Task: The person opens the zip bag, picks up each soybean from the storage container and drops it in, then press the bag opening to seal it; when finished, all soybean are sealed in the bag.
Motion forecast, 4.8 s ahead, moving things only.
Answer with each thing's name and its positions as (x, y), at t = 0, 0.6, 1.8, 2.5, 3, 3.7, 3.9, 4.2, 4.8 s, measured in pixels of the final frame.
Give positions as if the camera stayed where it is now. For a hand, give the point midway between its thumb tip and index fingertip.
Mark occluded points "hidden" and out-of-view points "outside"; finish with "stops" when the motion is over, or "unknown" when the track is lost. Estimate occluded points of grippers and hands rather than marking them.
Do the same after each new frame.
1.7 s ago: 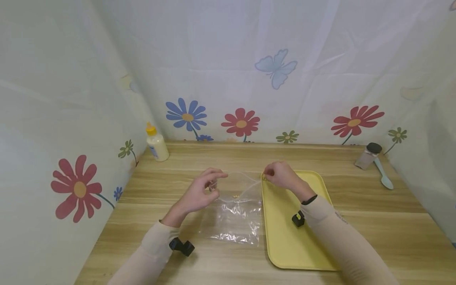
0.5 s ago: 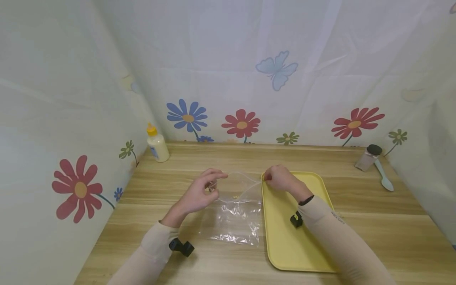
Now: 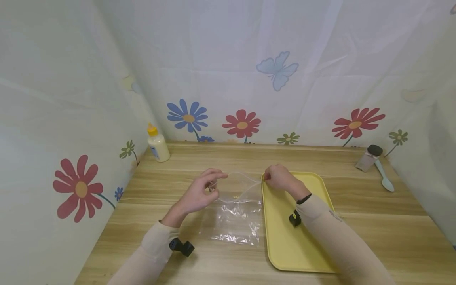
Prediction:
small yellow soybean: hidden hidden hidden (266, 176) (266, 174) (264, 167) (263, 166) (260, 165) (252, 169)
right hand: (261, 180) (261, 179) (262, 179) (261, 176) (262, 174) (261, 167) (259, 166) (256, 165) (248, 169)

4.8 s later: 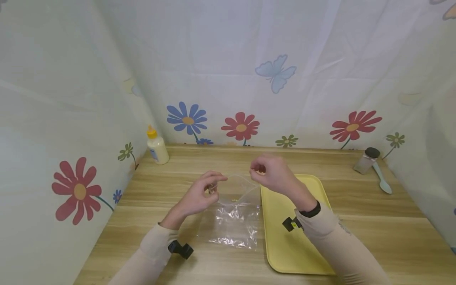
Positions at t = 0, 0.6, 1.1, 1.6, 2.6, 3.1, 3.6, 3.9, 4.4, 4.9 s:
small yellow soybean: (251, 170) (242, 175) hidden hidden hidden hidden hidden hidden hidden hidden
right hand: (247, 170) (238, 177) (238, 176) (244, 171) (256, 167) (261, 169) (262, 171) (263, 171) (264, 173) (265, 175)

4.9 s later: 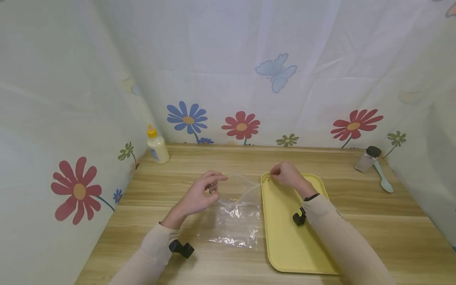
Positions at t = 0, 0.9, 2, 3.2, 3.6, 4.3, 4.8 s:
small yellow soybean: hidden hidden (270, 174) (264, 169) (260, 169) (252, 173) (247, 176)
right hand: (265, 175) (266, 177) (265, 175) (259, 170) (255, 170) (247, 174) (242, 177)

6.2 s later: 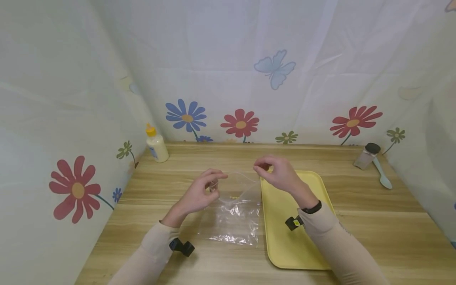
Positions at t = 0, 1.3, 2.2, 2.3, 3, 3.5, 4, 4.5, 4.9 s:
right hand: (249, 168) (257, 167) (261, 168) (261, 169) (263, 172) stops

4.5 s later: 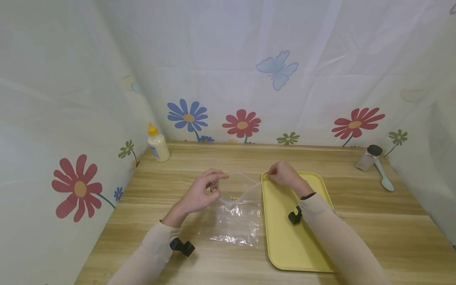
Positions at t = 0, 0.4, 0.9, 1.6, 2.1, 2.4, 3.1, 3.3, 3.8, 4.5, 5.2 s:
small yellow soybean: hidden hidden (267, 174) (266, 173) (264, 169) (263, 167) (256, 167) (254, 168) (248, 170) (240, 173) hidden
right hand: (263, 176) (262, 176) (262, 174) (261, 172) (259, 170) (258, 169) (252, 169) (250, 169) (243, 172) (235, 175) (238, 172)

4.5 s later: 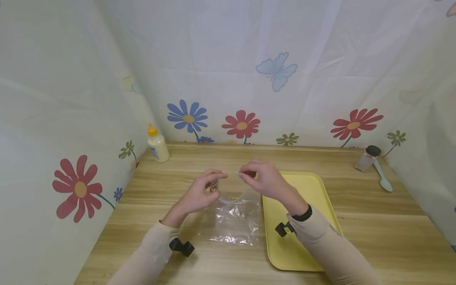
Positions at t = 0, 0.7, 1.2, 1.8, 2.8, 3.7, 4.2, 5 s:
right hand: (235, 175) (238, 172) (245, 169) (252, 167) (260, 171) (263, 176) stops

